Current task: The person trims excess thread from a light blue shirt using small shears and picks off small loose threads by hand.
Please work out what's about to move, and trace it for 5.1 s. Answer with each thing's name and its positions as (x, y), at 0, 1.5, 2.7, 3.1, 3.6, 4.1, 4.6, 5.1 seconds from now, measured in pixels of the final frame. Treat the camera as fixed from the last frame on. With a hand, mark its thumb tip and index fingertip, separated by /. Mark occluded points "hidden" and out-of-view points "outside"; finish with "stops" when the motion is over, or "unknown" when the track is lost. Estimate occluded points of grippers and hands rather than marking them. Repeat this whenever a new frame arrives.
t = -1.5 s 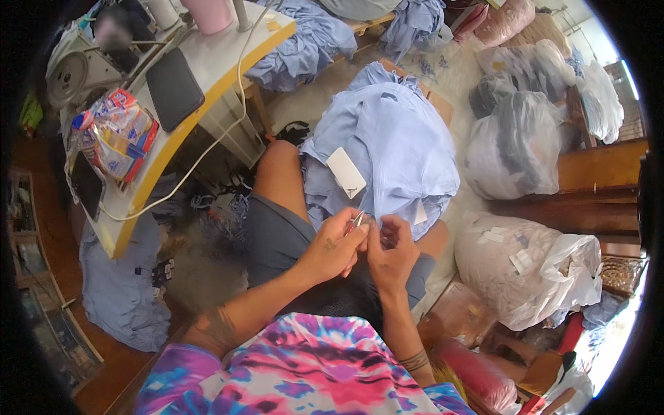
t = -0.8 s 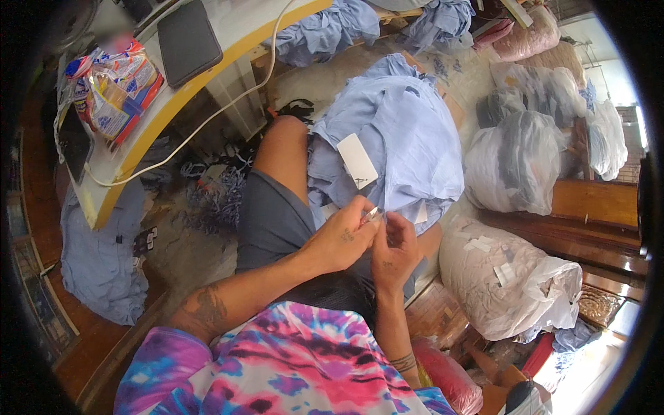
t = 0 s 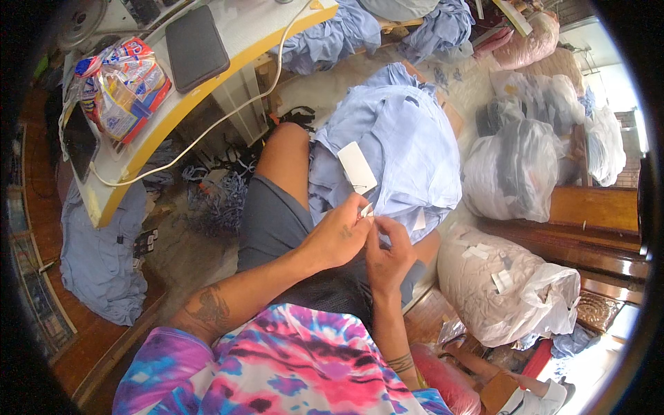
light blue shirt: (388, 161) (388, 159) (401, 160) (399, 161) (393, 163) (394, 166) (399, 160) (402, 159)
small thread shears: (365, 212) (353, 166) (386, 213) (386, 218) (387, 207) (383, 194) (386, 202) (384, 203)
left hand: (369, 215)/(365, 209) (360, 172)/(362, 171) (387, 222)/(390, 218) (389, 225)/(392, 222) (391, 211)/(393, 212) (387, 200)/(389, 199) (386, 213)/(391, 198) (382, 214)/(387, 205)
right hand: (374, 224)/(380, 218) (387, 213)/(397, 203) (404, 216)/(386, 223) (401, 223)/(386, 233) (400, 227)/(393, 237) (381, 240)/(374, 252) (401, 206)/(395, 198) (392, 212)/(383, 209)

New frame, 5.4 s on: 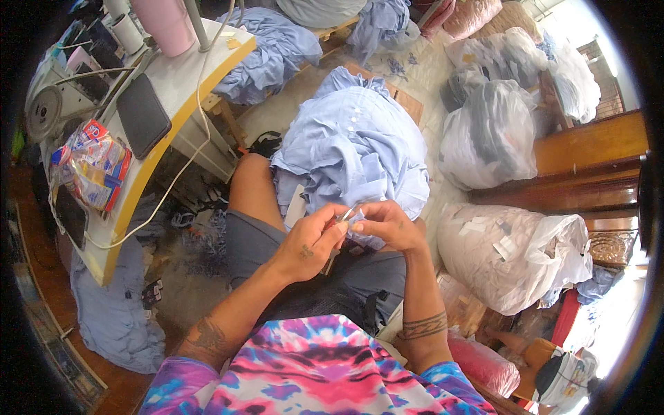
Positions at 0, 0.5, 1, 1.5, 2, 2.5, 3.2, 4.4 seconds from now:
light blue shirt: (353, 164) (357, 163) (354, 163) (352, 162) (352, 161) (355, 163) (365, 170) (370, 160)
small thread shears: (345, 216) (342, 213) (343, 215) (341, 214) (340, 215) (334, 217) (302, 147) (275, 156)
left hand: (343, 225)/(350, 217) (342, 223)/(346, 211) (344, 225)/(347, 213) (343, 223)/(343, 207) (341, 226)/(345, 209) (338, 226)/(343, 218) (316, 164)/(321, 154) (300, 173)/(288, 150)
right hand: (353, 225)/(348, 225) (363, 214)/(354, 214) (359, 211)/(355, 205) (353, 211)/(350, 207) (354, 214)/(350, 212) (347, 223)/(344, 223) (365, 221)/(362, 224) (377, 190)/(374, 188)

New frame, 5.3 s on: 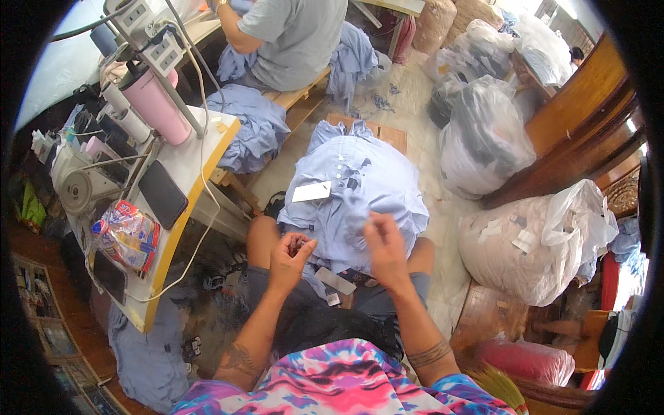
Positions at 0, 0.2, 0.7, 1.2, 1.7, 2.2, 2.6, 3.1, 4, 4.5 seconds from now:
light blue shirt: (353, 207) (361, 206) (362, 204) (370, 209) (363, 207) (366, 202) (362, 203) (365, 208) (355, 206) (358, 206)
small thread shears: (295, 246) (299, 238) (316, 239) (335, 178) (343, 205) (353, 238) (337, 244) (332, 269) (324, 276) (323, 268)
left hand: (314, 242)/(310, 242) (320, 233)/(316, 234) (336, 237)/(331, 232) (340, 179)/(336, 168) (324, 179)/(319, 164) (376, 241)/(372, 227) (365, 243)/(361, 234) (358, 266)/(356, 256) (348, 269)/(348, 260) (346, 261)/(351, 260)
right hand: (371, 227)/(372, 222) (425, 198)/(416, 197) (362, 242)/(372, 236) (397, 285)/(403, 282) (398, 247)/(414, 237) (415, 217)/(402, 212) (397, 228)/(387, 225) (385, 250)/(392, 239) (361, 258)/(357, 252) (363, 254)/(362, 246)

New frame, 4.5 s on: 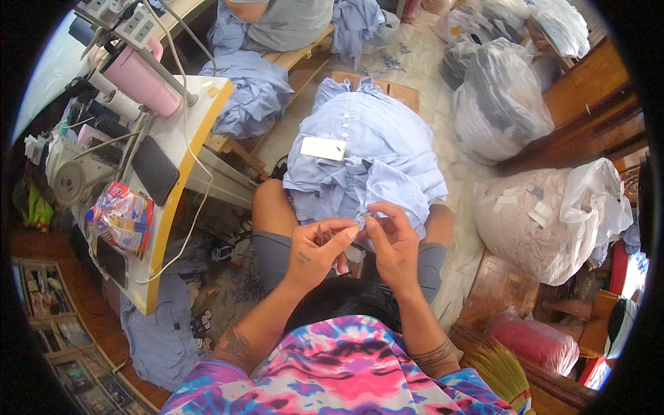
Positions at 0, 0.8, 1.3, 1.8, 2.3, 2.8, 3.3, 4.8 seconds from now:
small thread shears: (325, 238) (328, 230) (330, 235) (329, 237) (334, 239) (333, 237) (329, 230) (338, 243)
right hand: (369, 222)/(369, 212) (375, 232)/(374, 226) (378, 234)/(374, 230) (378, 236)/(372, 229) (376, 237)/(373, 230) (373, 236)/(373, 229) (369, 238)/(368, 232) (366, 215)/(355, 220)

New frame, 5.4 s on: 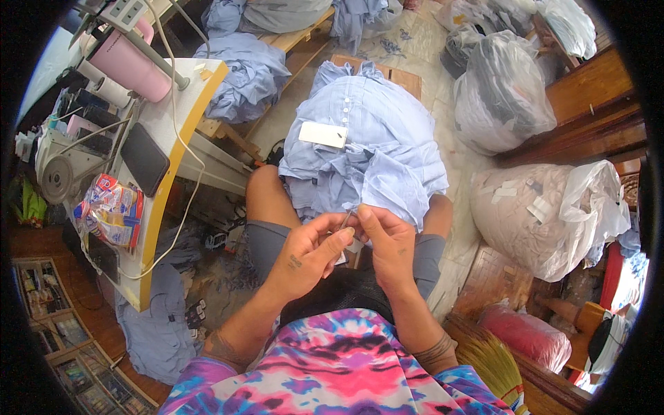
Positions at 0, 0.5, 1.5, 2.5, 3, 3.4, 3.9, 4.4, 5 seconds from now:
small thread shears: (343, 224) (342, 221) (339, 216) (313, 216) (315, 210) (338, 216) (354, 224) (348, 215) (343, 214)
left hand: (347, 234)/(355, 222) (342, 229)/(352, 224) (335, 224)/(347, 224) (336, 207)/(335, 209) (336, 215)/(337, 220) (358, 219)/(355, 223) (355, 230)/(368, 221) (348, 223)/(359, 225) (342, 220)/(351, 228)
right hand: (364, 211)/(353, 211) (362, 208)/(352, 210) (359, 205)/(346, 211) (355, 211)/(348, 213) (365, 223)/(366, 222) (386, 227)/(385, 227) (383, 204)/(370, 206) (371, 206)/(363, 205) (361, 208)/(357, 210)

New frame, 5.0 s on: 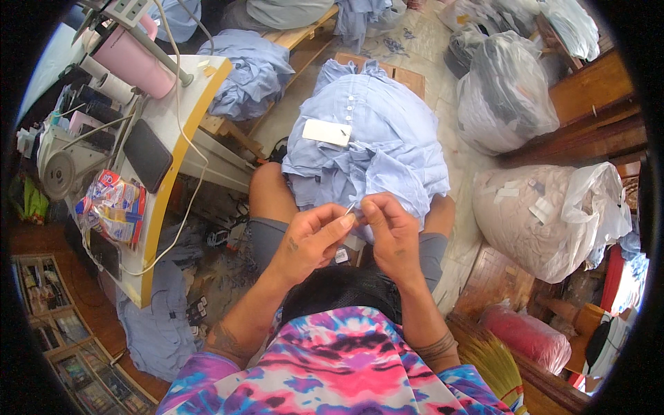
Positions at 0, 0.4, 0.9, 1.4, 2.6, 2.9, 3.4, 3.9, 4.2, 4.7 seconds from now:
small thread shears: (347, 212) (319, 204) (322, 195) (333, 215) (326, 229) (324, 227) (328, 231) (321, 228) (317, 220) (304, 210)
left hand: (345, 217)/(354, 226) (341, 202)/(342, 207) (345, 198)/(344, 202) (357, 220)/(355, 224) (350, 232)/(355, 234) (348, 232)/(355, 234) (349, 229)/(352, 235) (337, 221)/(342, 230) (328, 214)/(333, 222) (305, 200)/(302, 212)
right hand: (364, 206)/(360, 208) (363, 213)/(356, 214) (380, 214)/(381, 213) (363, 241)/(373, 231) (354, 254)/(357, 254) (353, 253)/(353, 252) (359, 254)/(362, 256) (365, 249)/(371, 262) (392, 235)/(391, 246) (454, 196)/(448, 212)

